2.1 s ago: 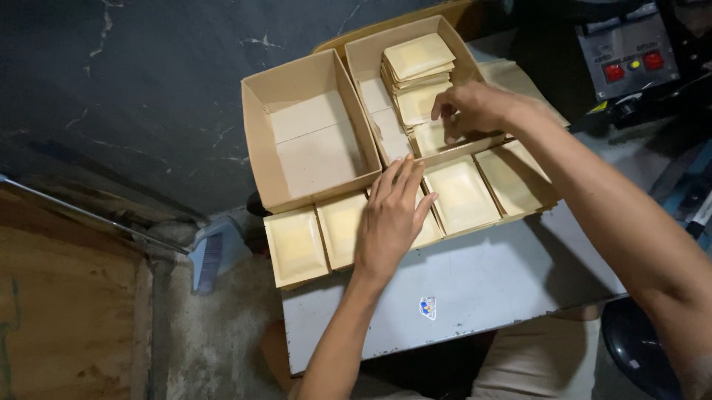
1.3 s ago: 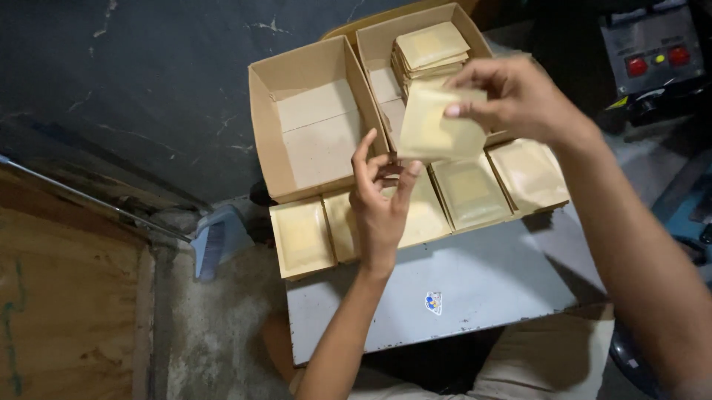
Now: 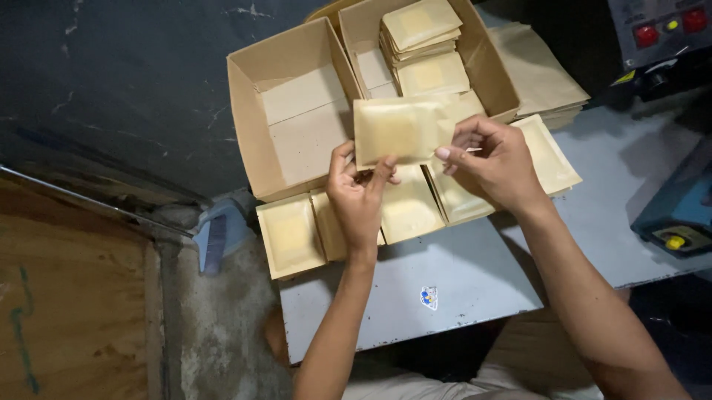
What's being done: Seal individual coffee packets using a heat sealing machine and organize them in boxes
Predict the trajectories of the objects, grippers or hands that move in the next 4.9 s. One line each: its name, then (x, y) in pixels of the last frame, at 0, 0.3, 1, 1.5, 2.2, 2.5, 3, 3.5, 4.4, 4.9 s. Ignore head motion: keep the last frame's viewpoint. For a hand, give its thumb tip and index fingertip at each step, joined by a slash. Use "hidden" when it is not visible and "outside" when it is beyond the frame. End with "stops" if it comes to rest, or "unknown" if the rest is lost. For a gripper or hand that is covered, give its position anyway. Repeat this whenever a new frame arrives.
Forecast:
tan paper coffee packet: (403, 131) (416, 135) (522, 141) outside outside outside outside outside outside outside
left hand: (394, 155)/(371, 143) (392, 158)/(383, 153) (487, 153)/(478, 150) (700, 163)/(689, 163) (710, 134)/(692, 132) (708, 137)/(694, 135) (685, 140)/(683, 118) (697, 143)/(689, 107) (699, 156)/(707, 102) (698, 151)/(708, 101)
right hand: (440, 151)/(446, 139) (490, 165)/(496, 144) outside outside outside outside outside outside outside outside

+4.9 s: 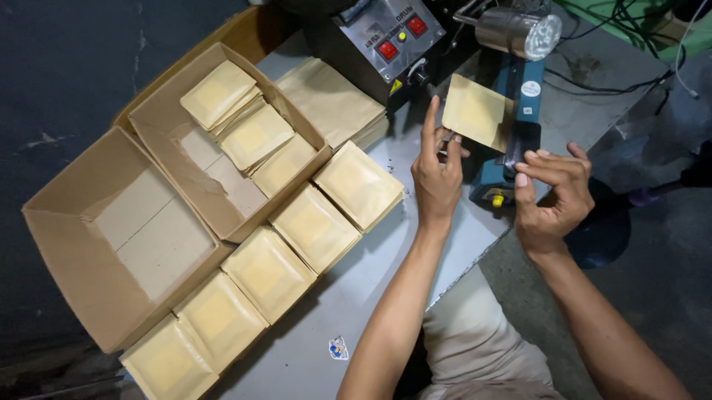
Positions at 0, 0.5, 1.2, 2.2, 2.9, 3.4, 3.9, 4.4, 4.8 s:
tan paper coffee packet: (479, 112) (478, 117) (474, 138) (481, 127) (479, 132) (477, 129) (476, 126) (479, 125) (486, 115)
left hand: (454, 139)/(434, 101) (454, 144)/(459, 123) (458, 146)/(457, 134) (456, 106)/(435, 89) (454, 112)/(441, 98) (456, 107)/(440, 90) (450, 122)/(442, 98) (435, 134)/(430, 103) (452, 136)/(443, 96)
right hand: (525, 169)/(521, 168) (525, 174)/(521, 173) (557, 141)/(552, 135) (540, 149)/(543, 148) (538, 147)/(539, 143) (525, 168)/(523, 173) (525, 170)/(525, 172) stops

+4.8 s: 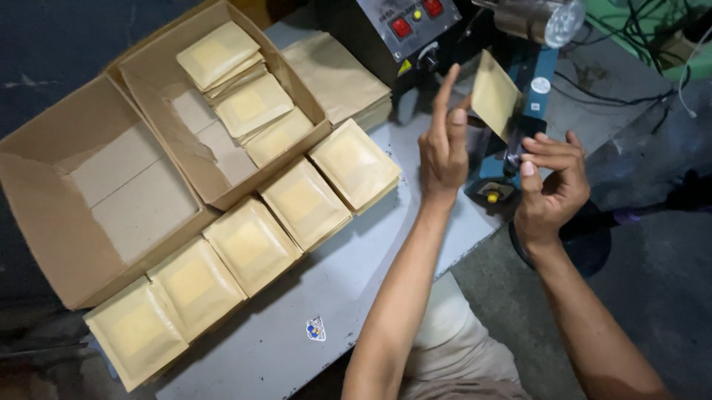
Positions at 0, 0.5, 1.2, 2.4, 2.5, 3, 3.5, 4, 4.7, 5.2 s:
tan paper coffee packet: (495, 96) (486, 103) (484, 110) (487, 114) (478, 124) (297, 209) (209, 241) (194, 235) (229, 236) (201, 238)
blue heat sealer lever arm: (536, 101) (536, 102) (532, 108) (554, 93) (561, 88) (569, 101) hidden hidden hidden hidden
left hand: (458, 113)/(454, 73) (478, 109)/(460, 78) (480, 116)/(466, 90) (477, 128)/(453, 109) (467, 148)/(436, 128) (291, 241)/(218, 239) (204, 247)/(197, 255) (132, 242)/(164, 247) (206, 242)/(206, 251) (140, 252)/(167, 256)
right hand: (529, 161)/(528, 163) (530, 159)/(529, 161) (528, 165)/(528, 163) (566, 136)/(563, 135) (577, 129)/(581, 132) (361, 201)/(362, 142) (211, 167)/(243, 189) (214, 239)/(244, 221) (232, 218)/(249, 213) (236, 238)/(245, 230)

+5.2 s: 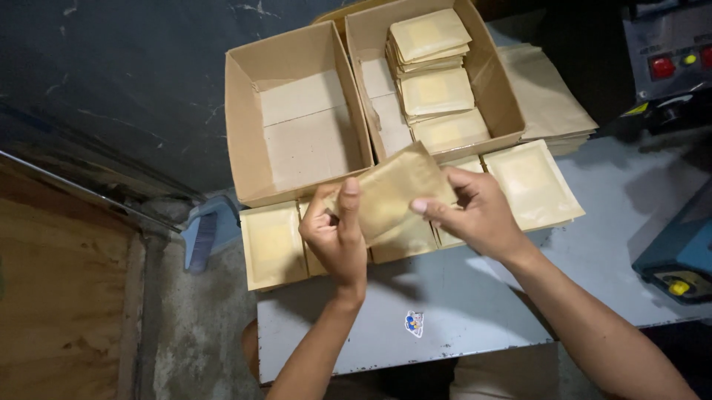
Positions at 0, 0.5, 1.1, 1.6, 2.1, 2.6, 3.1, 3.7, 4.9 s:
tan paper coffee packet: (392, 194) (404, 173) (392, 153) (393, 136) (402, 141) (453, 174) (437, 218) (434, 203) (431, 195)
left hand: (346, 184)/(357, 197) (373, 189)/(381, 205) (404, 195)/(388, 188) (386, 193)/(375, 162) (407, 198)/(396, 169) (430, 224)/(431, 196) (416, 206)/(412, 213) (417, 205)/(396, 187) (403, 199)/(408, 217)
right hand: (417, 207)/(427, 204) (409, 199)/(421, 197) (414, 202)/(419, 204) (433, 171)/(429, 191) (442, 162)/(435, 183) (493, 129)/(486, 155) (437, 170)/(445, 199) (468, 152)/(466, 181) (463, 152)/(461, 166)

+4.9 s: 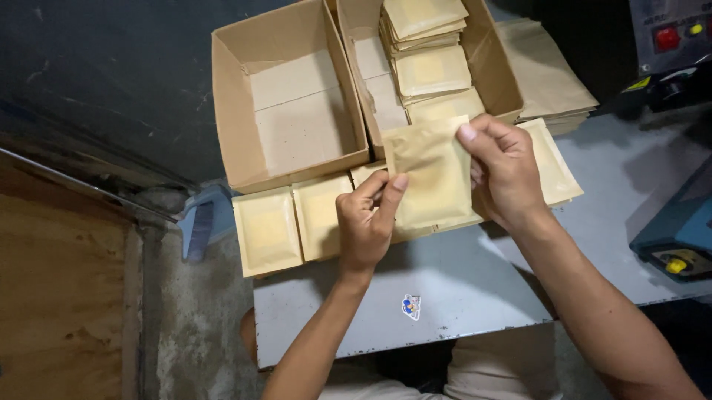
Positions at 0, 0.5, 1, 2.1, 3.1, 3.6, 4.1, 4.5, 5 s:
tan paper coffee packet: (429, 174) (457, 159) (396, 144) (418, 133) (465, 167) (470, 183) (460, 182) stops
left hand: (401, 179)/(405, 198) (344, 171)/(391, 156) (377, 171)/(381, 184) (403, 182)/(391, 172) (416, 204)/(411, 171) (418, 199)/(418, 173) (425, 202)/(423, 178) stops
right hand: (463, 129)/(461, 145) (465, 165)/(466, 143) (466, 132)/(460, 137) (447, 138)/(467, 121) (482, 156)/(482, 152) (484, 171)/(483, 168) (470, 177)/(472, 168) (469, 181)/(470, 163) (462, 204)/(461, 178)

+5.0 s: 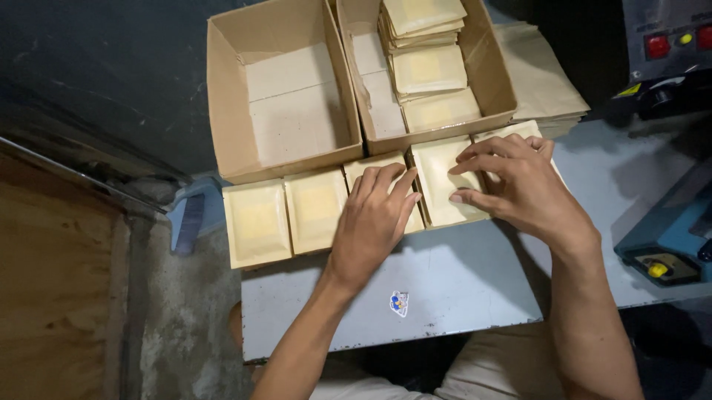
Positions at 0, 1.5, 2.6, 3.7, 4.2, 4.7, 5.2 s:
tan paper coffee packet: (451, 181) (444, 200) stops
tan paper coffee packet: (441, 111) (427, 117) (432, 90) (451, 164) (539, 155) outside outside
left hand: (418, 197)/(414, 170) (385, 184)/(381, 153) (394, 186)/(352, 130) (417, 181)/(415, 179) (507, 163)/(485, 137) (678, 181)/(668, 160) (709, 170)/(706, 143)
right hand: (452, 202)/(452, 177) (448, 116)/(438, 97) (438, 65)/(439, 39) (488, 194)/(491, 192) outside outside outside

